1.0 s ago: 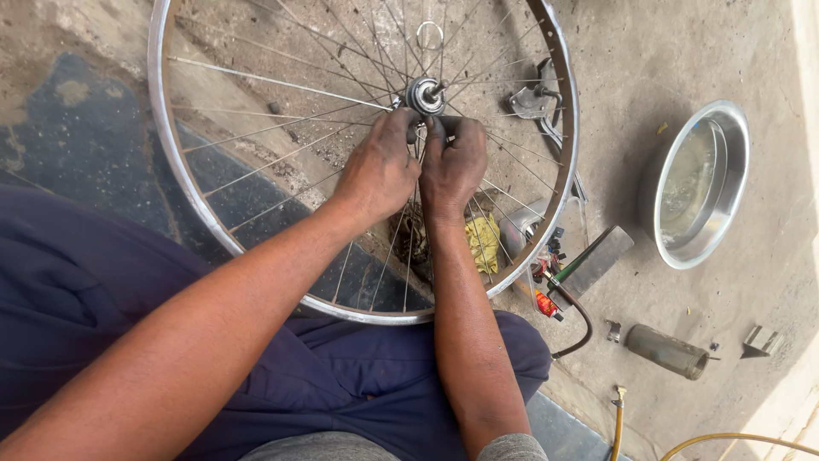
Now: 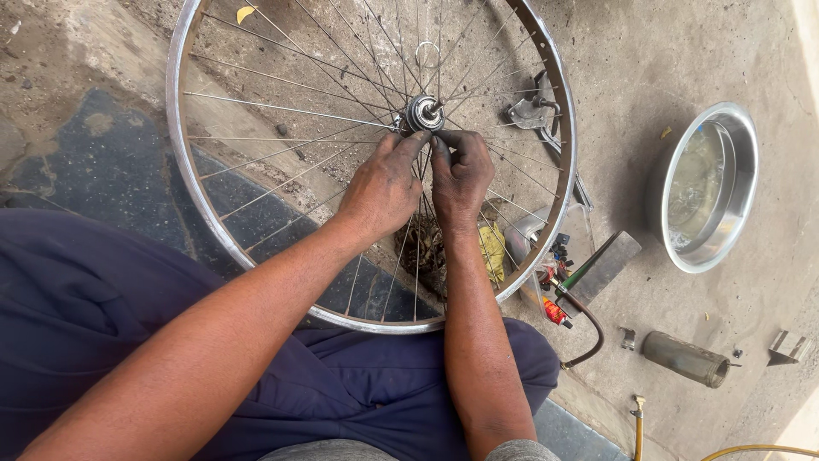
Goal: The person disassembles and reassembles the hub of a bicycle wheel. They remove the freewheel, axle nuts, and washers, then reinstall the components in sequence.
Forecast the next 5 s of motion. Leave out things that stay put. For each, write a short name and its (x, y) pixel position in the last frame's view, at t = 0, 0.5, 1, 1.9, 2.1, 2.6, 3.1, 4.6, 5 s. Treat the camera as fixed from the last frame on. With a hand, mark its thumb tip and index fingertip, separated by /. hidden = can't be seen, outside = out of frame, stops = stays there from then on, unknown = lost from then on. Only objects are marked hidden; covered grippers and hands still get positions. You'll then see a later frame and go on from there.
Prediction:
left hand: (411, 183)/(417, 134) (407, 179)/(410, 149) (413, 130)/(404, 134) (352, 62)/(408, 109) (346, 66)/(408, 102) (357, 70)/(402, 123) (369, 88)/(400, 132) (403, 153)/(409, 105) (407, 151)/(407, 117)
right hand: (436, 139)/(439, 137) (438, 138)/(442, 139) (450, 147)/(453, 144) (433, 174)/(449, 130) (451, 171)/(456, 125) (378, 163)/(384, 142) (369, 170)/(372, 159) (451, 150)/(456, 135) (453, 149)/(458, 139)

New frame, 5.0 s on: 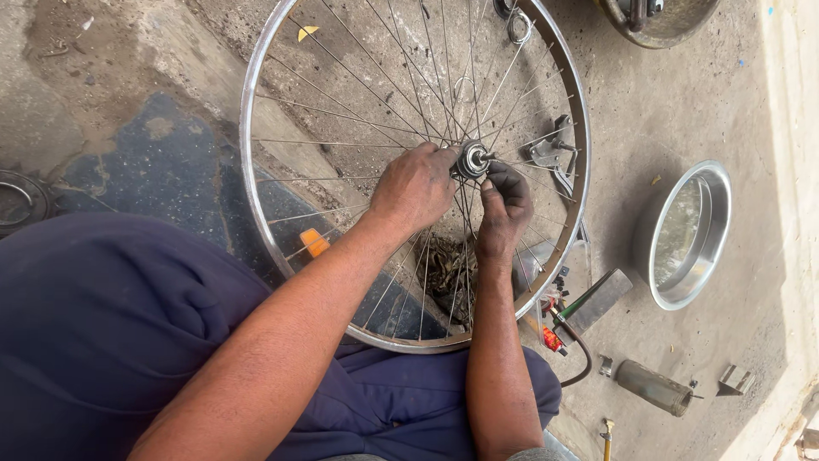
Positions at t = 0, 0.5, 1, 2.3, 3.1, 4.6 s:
spoked bicycle wheel with silver rim and orange reflector: (461, 161) (461, 162) (459, 159) (457, 154) (452, 141) (447, 144)
left hand: (448, 183)/(449, 151) (442, 184)/(442, 157) (436, 185)/(442, 148) (433, 179)/(435, 136) (458, 174)/(457, 172) (430, 145)/(427, 145)
right hand: (487, 184)/(492, 175) (484, 184)/(490, 176) (483, 183)/(489, 175) (472, 186)/(475, 186) (478, 185)/(472, 171) (474, 172)/(477, 168)

